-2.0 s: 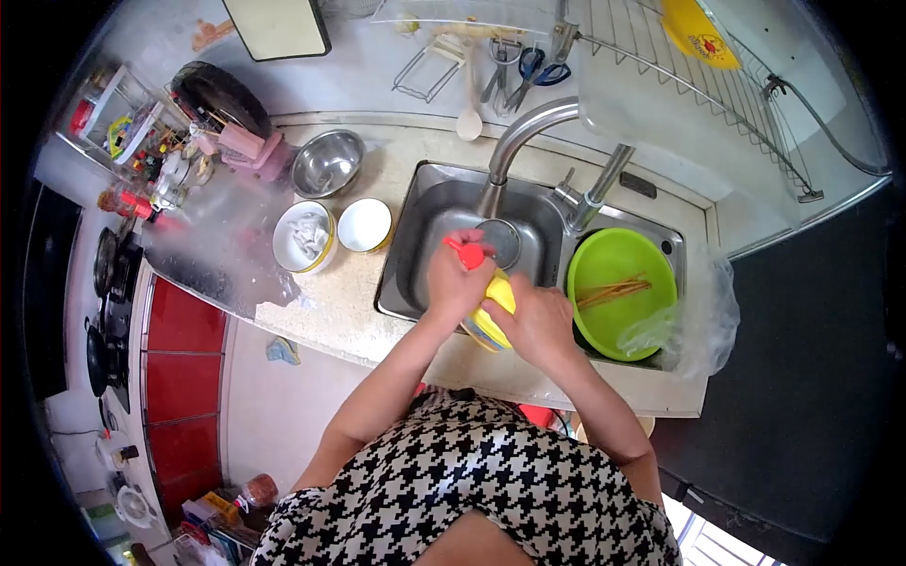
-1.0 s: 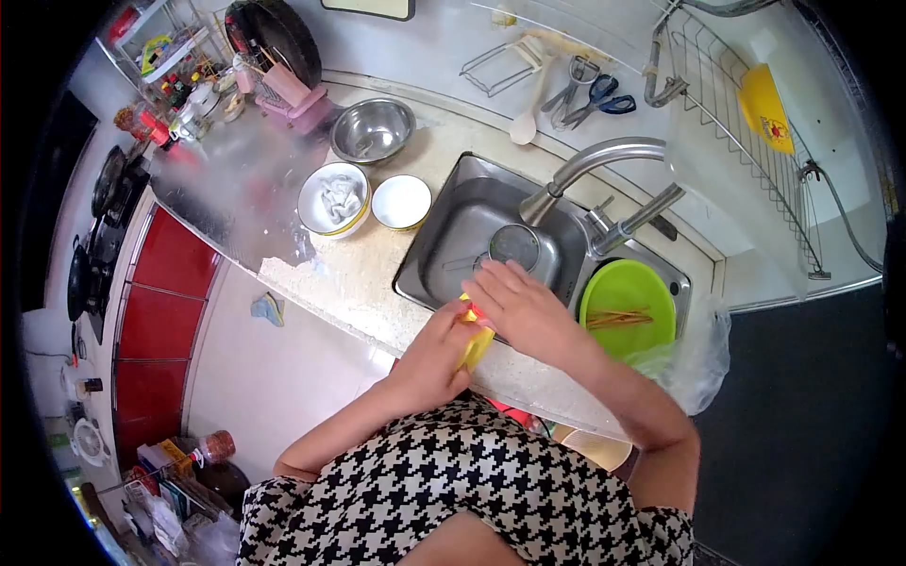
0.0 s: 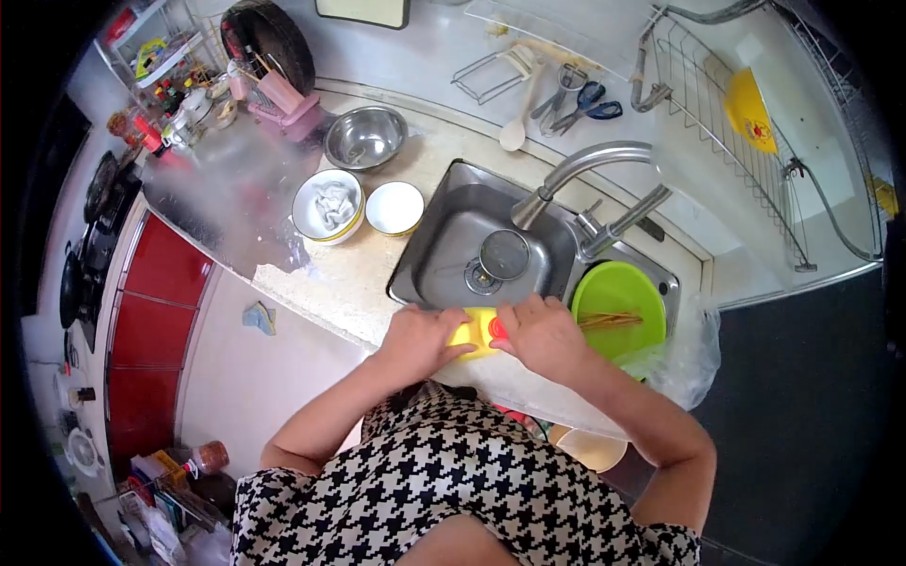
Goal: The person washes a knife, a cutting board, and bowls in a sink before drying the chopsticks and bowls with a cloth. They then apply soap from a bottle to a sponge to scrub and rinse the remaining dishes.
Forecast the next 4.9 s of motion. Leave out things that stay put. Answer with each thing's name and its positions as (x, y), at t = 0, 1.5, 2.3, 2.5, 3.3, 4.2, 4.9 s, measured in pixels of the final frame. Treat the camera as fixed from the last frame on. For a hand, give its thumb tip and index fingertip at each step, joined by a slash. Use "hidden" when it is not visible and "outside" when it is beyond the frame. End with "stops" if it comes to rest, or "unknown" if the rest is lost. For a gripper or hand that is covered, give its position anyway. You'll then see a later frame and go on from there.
yellow dish soap bottle with red pump: (474, 333) (485, 316) (481, 295) (477, 295) (474, 301) (479, 303) (475, 310)
left hand: (470, 351)/(461, 321) (482, 323)/(468, 297) (470, 326)/(468, 299) (468, 327)/(464, 302) (457, 310)/(455, 286) (469, 319)/(457, 296) (460, 322)/(452, 300)
right hand: (495, 347)/(510, 318) (506, 317)/(529, 325) (500, 263)/(509, 273) (496, 257)/(502, 263) (528, 297)/(523, 286) (507, 276)/(515, 292) (507, 283)/(521, 295)

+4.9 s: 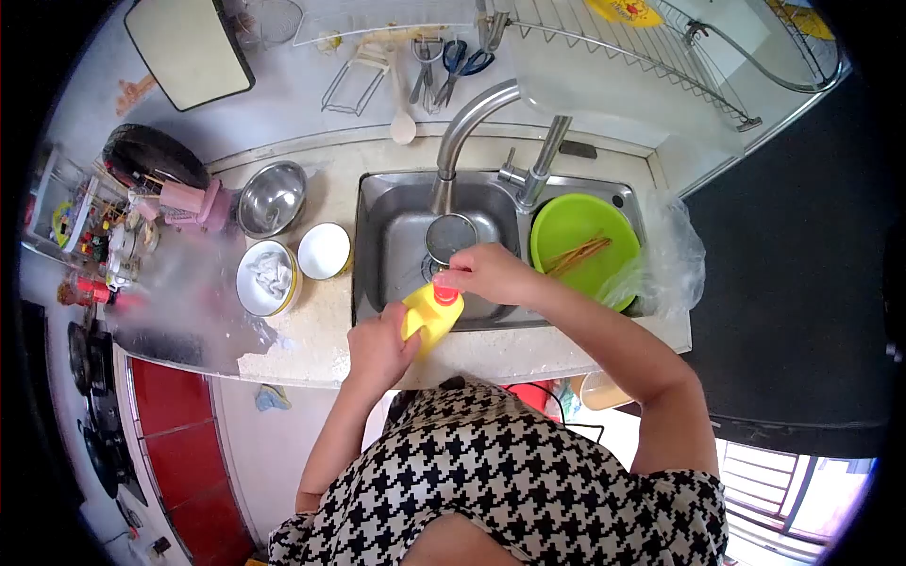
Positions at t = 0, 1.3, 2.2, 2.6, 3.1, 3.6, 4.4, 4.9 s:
yellow dish soap bottle with red pump: (430, 314) (636, 185) (651, 151) stops
white dishcloth: (270, 275) (270, 275) (270, 275) (270, 275) (260, 278) (263, 293) (269, 288) (280, 308)
large yellow Winnie the Pooh bowl: (268, 277) (268, 277) (268, 277) (268, 277) (265, 278) (264, 292) (259, 296) (257, 293)
left hand: (417, 334)/(400, 318) (648, 173)/(642, 158) (556, 276)/(557, 250) (327, 332)/(328, 330) (258, 299)/(248, 290) (251, 308)/(236, 283) (238, 299)/(235, 281) (237, 294)/(233, 284)
right hand: (438, 282)/(461, 284) (649, 262)/(649, 281) (597, 242)/(601, 264) (377, 232)/(376, 246) (268, 302)/(255, 280) (251, 292)/(254, 287) (264, 287)/(264, 279) (273, 315)/(277, 297)

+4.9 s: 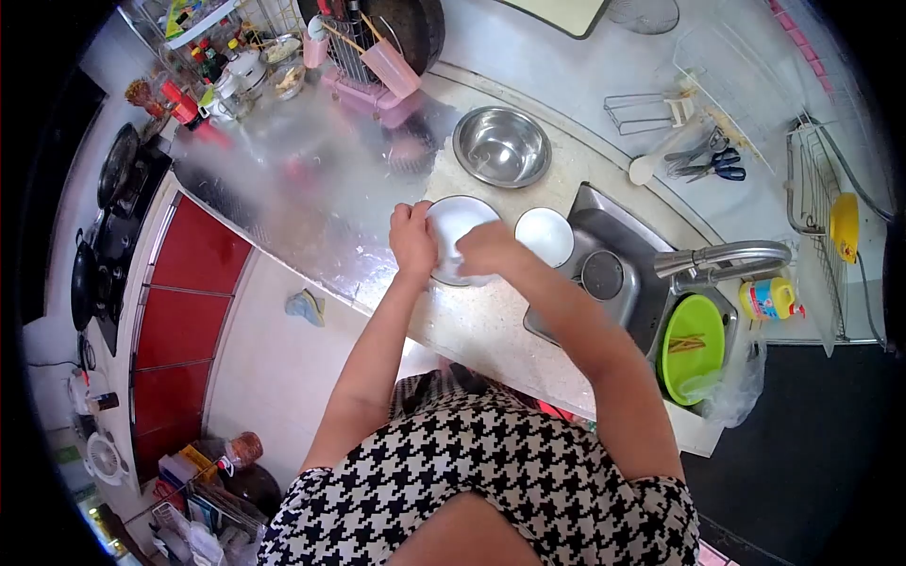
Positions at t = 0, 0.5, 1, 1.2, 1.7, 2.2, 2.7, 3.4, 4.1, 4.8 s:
white dishcloth: (466, 265) (474, 224) (471, 220) (471, 223) (516, 268) (510, 272) (508, 264) (699, 310) (704, 356) (705, 337)
large yellow Winnie the Pooh bowl: (462, 239) (463, 245) (464, 247) (462, 250) (465, 250) (466, 247) (475, 231) (629, 281) (687, 376) (672, 365)
left hand: (426, 222)/(429, 209) (425, 226)/(422, 213) (427, 223)/(424, 211) (424, 227)/(424, 213) (430, 255)/(416, 248) (424, 239)/(416, 232) (429, 244)/(425, 238) (609, 312)/(611, 304) (690, 375)/(690, 366) (683, 343)/(682, 339)
right hand: (460, 269)/(467, 251) (486, 231)/(494, 211) (493, 210)/(494, 196) (490, 212)/(493, 198) (501, 234)/(519, 243) (507, 244)/(511, 244) (502, 237)/(505, 232) (694, 319)/(713, 313) (710, 338)/(702, 331) (712, 326)/(708, 316)

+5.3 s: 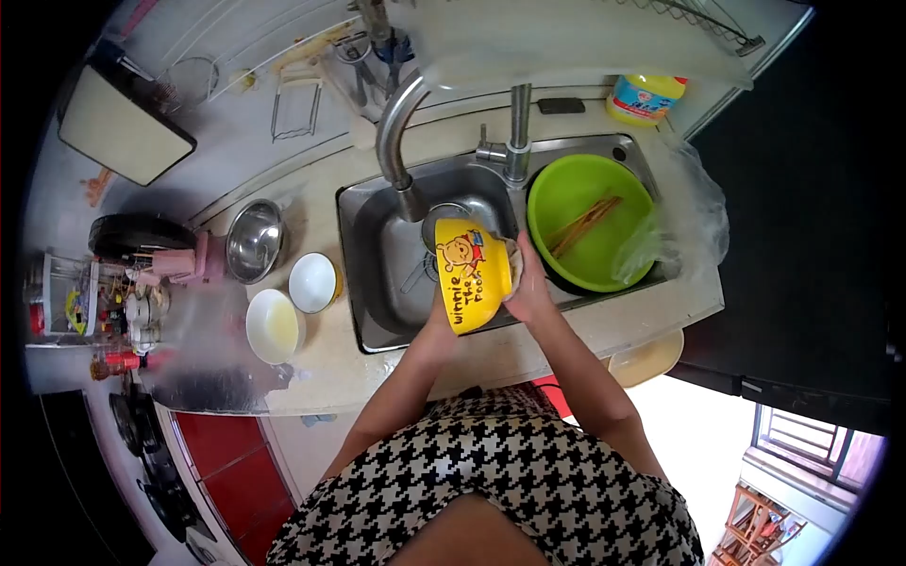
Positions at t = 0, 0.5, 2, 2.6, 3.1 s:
white dishcloth: (514, 265) (585, 279) (388, 319) (495, 285) (636, 208)
large yellow Winnie the Pooh bowl: (471, 275) (545, 237) (577, 243) stops
small yellow bowl with white inside: (314, 282) (314, 282) (381, 302) (501, 257) (579, 218)
left hand: (456, 259)/(473, 246) (530, 248)/(521, 234) (371, 318)/(363, 280) (469, 241)/(475, 232) (568, 233)/(557, 214)
right hand: (514, 236)/(487, 233) (589, 243)/(574, 246) (393, 323)/(397, 314) (478, 268)/(480, 265) (644, 210)/(635, 205)

